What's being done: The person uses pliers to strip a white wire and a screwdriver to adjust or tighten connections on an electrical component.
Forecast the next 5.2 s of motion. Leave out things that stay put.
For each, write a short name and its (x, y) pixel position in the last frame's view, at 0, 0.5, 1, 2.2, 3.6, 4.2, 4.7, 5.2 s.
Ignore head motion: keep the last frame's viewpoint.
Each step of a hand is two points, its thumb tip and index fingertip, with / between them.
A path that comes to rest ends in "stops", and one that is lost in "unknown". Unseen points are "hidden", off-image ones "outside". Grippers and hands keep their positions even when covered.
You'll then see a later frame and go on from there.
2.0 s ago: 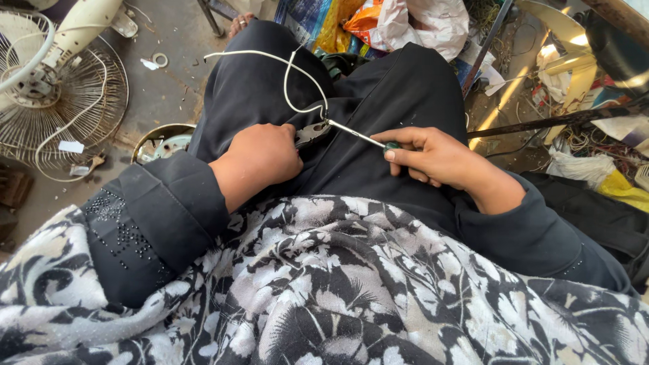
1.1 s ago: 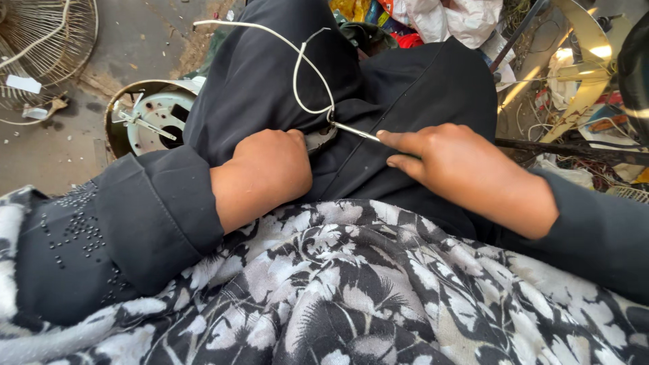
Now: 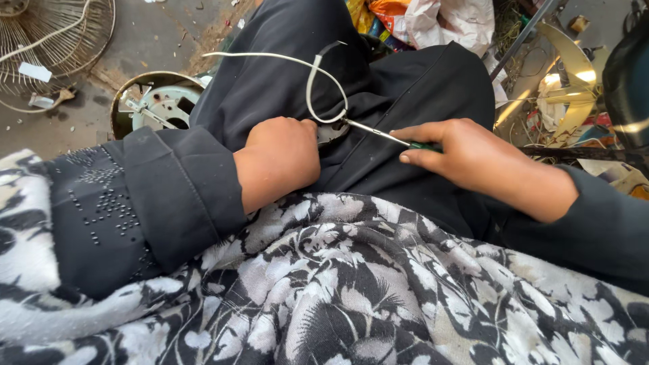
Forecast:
metal pliers with pink handles: (329, 134) (326, 132) (333, 124) (332, 123) (343, 127) (338, 124) (336, 123) (331, 121)
green-handled screwdriver: (406, 143) (404, 141) (416, 134) (385, 125) (417, 141) (420, 127) (419, 136) (409, 141)
white wire pair: (314, 67) (302, 63) (312, 53) (295, 100) (309, 109) (305, 102) (301, 99) (295, 99)
left hand: (304, 155)/(301, 139) (302, 154)/(297, 142) (307, 145)/(305, 133) (312, 142)/(306, 133) (316, 146)/(314, 135) (312, 146)/(309, 138) (314, 144)/(311, 131) (315, 146)/(306, 131)
right hand: (404, 160)/(395, 135) (419, 161)/(388, 130) (424, 150)/(405, 134) (415, 154)/(399, 124) (424, 154)/(419, 128) (421, 142)/(453, 140) (415, 149)/(439, 146) (406, 154)/(421, 127)

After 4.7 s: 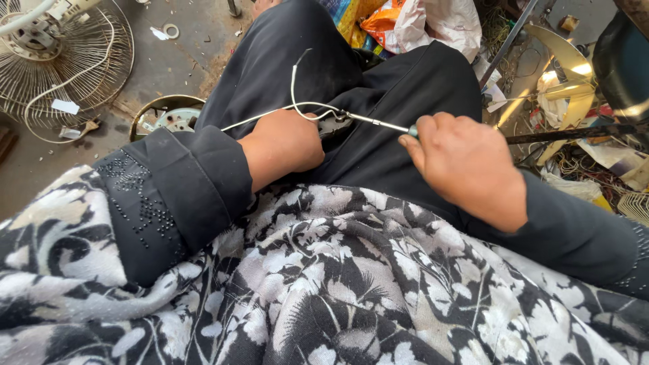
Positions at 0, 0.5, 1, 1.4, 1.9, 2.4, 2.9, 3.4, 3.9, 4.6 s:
metal pliers with pink handles: (331, 126) (326, 124) (331, 123) (331, 121) (327, 114) (326, 113) (327, 115) (327, 112) (327, 109) (325, 105)
green-handled screwdriver: (407, 130) (400, 136) (404, 120) (385, 136) (406, 146) (400, 145) (402, 144) (386, 122) (397, 124) (406, 120)
white wire pair: (296, 104) (291, 104) (292, 103) (291, 103) (289, 93) (291, 93) (294, 93) (294, 93) (290, 94) (285, 90)
small brass terminal: (343, 115) (338, 114) (346, 114) (349, 110) (346, 103) (343, 104) (343, 104) (338, 100) (338, 99) (339, 93)
left hand: (310, 146)/(307, 134) (311, 149)/(303, 135) (313, 146)/(305, 132) (312, 143)/(306, 126) (311, 134)/(300, 119) (310, 133)/(301, 118) (309, 135)/(301, 119) (304, 129)/(299, 117) (304, 129)/(297, 118) (311, 129)/(295, 113)
right hand: (405, 143)/(428, 138) (398, 150)/(410, 122) (392, 128)/(401, 117) (389, 152)/(376, 129) (412, 162)/(406, 139) (406, 161)/(401, 139) (407, 158)/(401, 135) (404, 143)/(396, 117) (401, 135)/(411, 131) (409, 138)/(424, 137)

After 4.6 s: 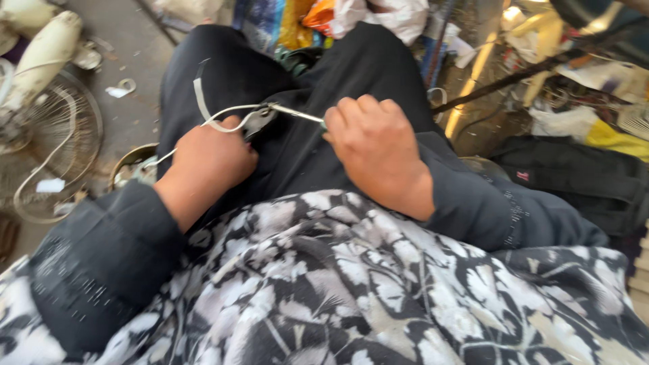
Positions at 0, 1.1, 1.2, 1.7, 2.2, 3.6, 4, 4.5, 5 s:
metal pliers with pink handles: (257, 123) (259, 123) (260, 122) (258, 124) (259, 122) (298, 179) (298, 195) (290, 199) (296, 197)
green-handled screwdriver: (320, 121) (326, 121) (323, 120) (324, 125) (321, 120) (324, 181) (337, 205) (327, 213) (331, 206)
white wire pair: (211, 120) (216, 119) (215, 118) (218, 116) (220, 115) (254, 159) (260, 168) (255, 166) (266, 163)
small brass terminal: (267, 107) (271, 109) (269, 107) (268, 110) (268, 108) (323, 169) (322, 188) hidden hidden
left hand: (248, 150)/(230, 139) (252, 150)/(235, 139) (251, 149)/(234, 139) (248, 152)/(233, 137) (247, 152)/(234, 137) (279, 204)/(282, 181) (273, 217)/(286, 189) (271, 219)/(283, 192) (276, 213)/(287, 192)
right hand: (331, 137)/(342, 133) (333, 135)/(343, 130) (331, 138)/(342, 128) (323, 139)/(330, 115) (327, 134)/(330, 117) (334, 176)/(332, 166) (342, 193)/(324, 183) (336, 205)/(317, 194) (338, 202)/(324, 190)

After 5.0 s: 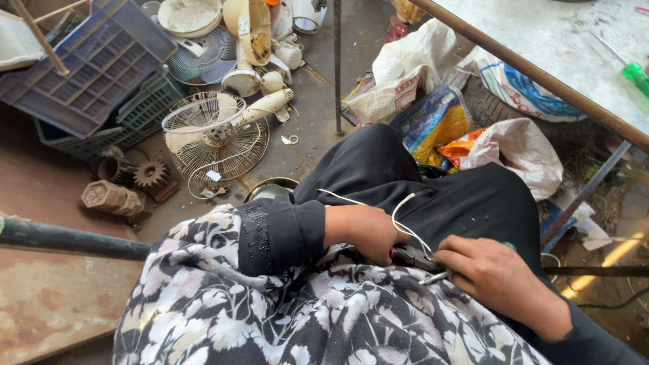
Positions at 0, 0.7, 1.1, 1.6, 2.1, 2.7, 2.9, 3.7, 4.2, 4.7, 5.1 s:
metal pliers with pink handles: (408, 258) (422, 234) (424, 234) (426, 235) (417, 242) (410, 256) (408, 256) (416, 262) (417, 255) (441, 202) (446, 207)
green-handled screwdriver: (440, 276) (457, 244) (462, 234) (455, 232) (440, 245) (441, 278) (443, 280) (481, 232) (445, 246) (497, 215) (475, 219)
white wire pair: (396, 221) (387, 202) (388, 202) (391, 207) (391, 214) (394, 219) (396, 221) (394, 215) (396, 214) (437, 224) (379, 201)
small brass terminal: hidden (450, 230) (453, 224) (450, 227) (444, 240) hidden hidden (446, 273) (444, 263) (467, 188) (470, 188)
left hand: (387, 262)/(399, 251) (401, 248)/(402, 234) (407, 248)/(404, 228) (408, 247)/(407, 230) (401, 256)/(416, 234) (388, 254)/(418, 248) (384, 255)/(413, 250) (389, 258)/(402, 251) (387, 251)/(403, 242) (424, 227)/(417, 209) (445, 238)/(437, 222)
right hand: (448, 275)/(439, 259) (456, 246)/(464, 238) (457, 231)/(467, 228) (463, 233)/(468, 231) (455, 248)/(459, 238) (451, 278)/(443, 262) (456, 283)/(442, 265) (472, 240)/(469, 235) (446, 262)/(434, 254) (481, 220)/(474, 217) (459, 229)/(452, 225)

